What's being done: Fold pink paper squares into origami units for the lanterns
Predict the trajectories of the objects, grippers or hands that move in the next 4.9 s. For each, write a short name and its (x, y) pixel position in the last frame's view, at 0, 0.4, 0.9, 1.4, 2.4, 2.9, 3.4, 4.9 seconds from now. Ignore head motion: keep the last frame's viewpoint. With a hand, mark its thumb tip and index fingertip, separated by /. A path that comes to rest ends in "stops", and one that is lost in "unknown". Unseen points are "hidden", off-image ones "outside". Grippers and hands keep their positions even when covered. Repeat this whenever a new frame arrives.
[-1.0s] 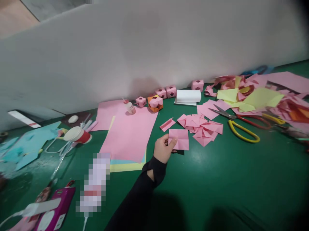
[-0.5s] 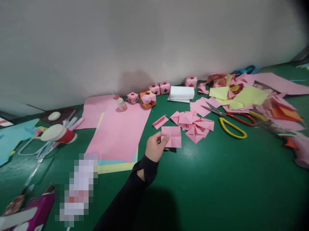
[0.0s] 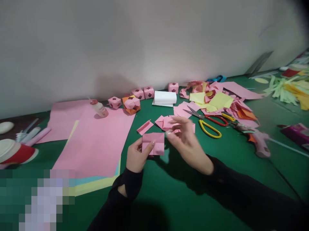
creased pink paper square: (154, 144) (149, 144) (147, 135) (146, 136) (148, 133) stops
left hand: (156, 142)/(154, 139) (152, 140)/(150, 137) (152, 132)/(150, 133) (148, 132)/(147, 140) (149, 132)/(149, 135) (149, 133)/(150, 136) (151, 134)/(151, 137) (150, 136)/(150, 137)

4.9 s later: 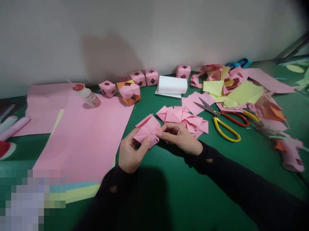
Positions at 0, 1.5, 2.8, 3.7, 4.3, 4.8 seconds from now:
creased pink paper square: (149, 132) (148, 139) (146, 134) (157, 144) (152, 137) (151, 138)
left hand: (152, 137)/(151, 138) (154, 138)/(153, 142) (149, 132)/(148, 130) (157, 137)/(152, 141) (149, 131)/(147, 137) (150, 132)/(148, 136)
right hand: (155, 136)/(161, 138) (157, 133)/(162, 139) (155, 133)/(159, 136) (158, 129)/(161, 134) (162, 124)/(162, 136) (158, 131)/(157, 133)

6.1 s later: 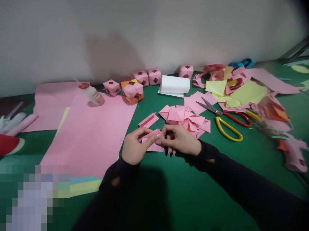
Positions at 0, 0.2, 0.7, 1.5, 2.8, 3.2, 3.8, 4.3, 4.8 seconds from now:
left hand: (160, 135)/(156, 136) (157, 133)/(153, 134) (153, 130)/(152, 131) (152, 130)/(152, 132) (156, 133)/(155, 135) (156, 136)/(154, 138) stops
right hand: (154, 144)/(162, 140) (155, 141)/(156, 132) (157, 133)/(157, 136) (159, 135)/(158, 136) (155, 142)/(161, 143) stops

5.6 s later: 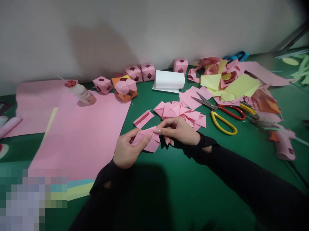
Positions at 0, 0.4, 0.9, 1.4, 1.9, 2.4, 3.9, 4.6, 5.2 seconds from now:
creased pink paper square: (148, 139) (148, 139) (149, 142) (150, 140) (150, 140) (152, 141) (151, 139) (152, 142) (153, 147)
left hand: (151, 135)/(150, 138) (152, 136)/(151, 138) (153, 134)/(152, 140) (154, 135)/(151, 141) (152, 133)/(152, 139) (153, 134)/(148, 145) (154, 133)/(151, 138) (157, 140)/(152, 144) (157, 144)/(151, 148)
right hand: (155, 133)/(156, 134) (154, 134)/(158, 135) (154, 129)/(159, 133) (153, 128)/(161, 132) (153, 131)/(161, 134) (152, 130)/(159, 134) (152, 134)/(161, 138) (152, 137)/(158, 137) (153, 137)/(160, 141)

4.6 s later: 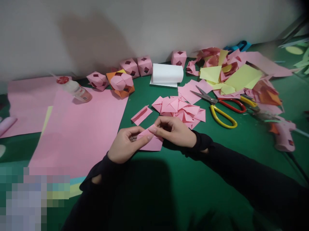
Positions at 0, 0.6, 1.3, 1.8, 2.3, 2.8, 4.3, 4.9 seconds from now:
creased pink paper square: (151, 139) (152, 143) (151, 142) (150, 138) (148, 135) (144, 131) stops
left hand: (155, 136)/(151, 140) (155, 140)/(150, 144) (155, 139)/(147, 145) (154, 135)/(147, 141) (149, 131)/(145, 137) (146, 126)/(142, 131) (138, 122)/(136, 128) (139, 123)/(138, 128)
right hand: (150, 133)/(156, 133) (151, 133)/(159, 137) (152, 129)/(165, 136) (149, 131)/(166, 138) (150, 129)/(162, 139) (152, 128)/(159, 135) (157, 121)/(156, 129) (155, 123)/(154, 128)

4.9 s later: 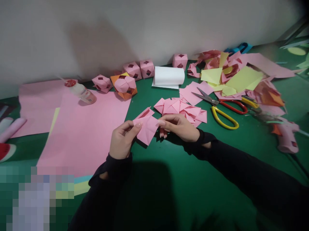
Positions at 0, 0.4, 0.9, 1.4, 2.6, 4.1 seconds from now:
creased pink paper square: (147, 129) (147, 130) (150, 132) (153, 136) (151, 138) (150, 135)
left hand: (142, 124)/(140, 128) (143, 125)/(141, 129) (148, 128)/(145, 132) (155, 134)/(150, 137) (155, 137)/(151, 137) (153, 134)/(150, 136)
right hand: (158, 124)/(157, 129) (158, 124)/(156, 129) (154, 134)/(157, 133) (152, 143)/(162, 138) (154, 129)/(158, 133) (152, 132)/(158, 134)

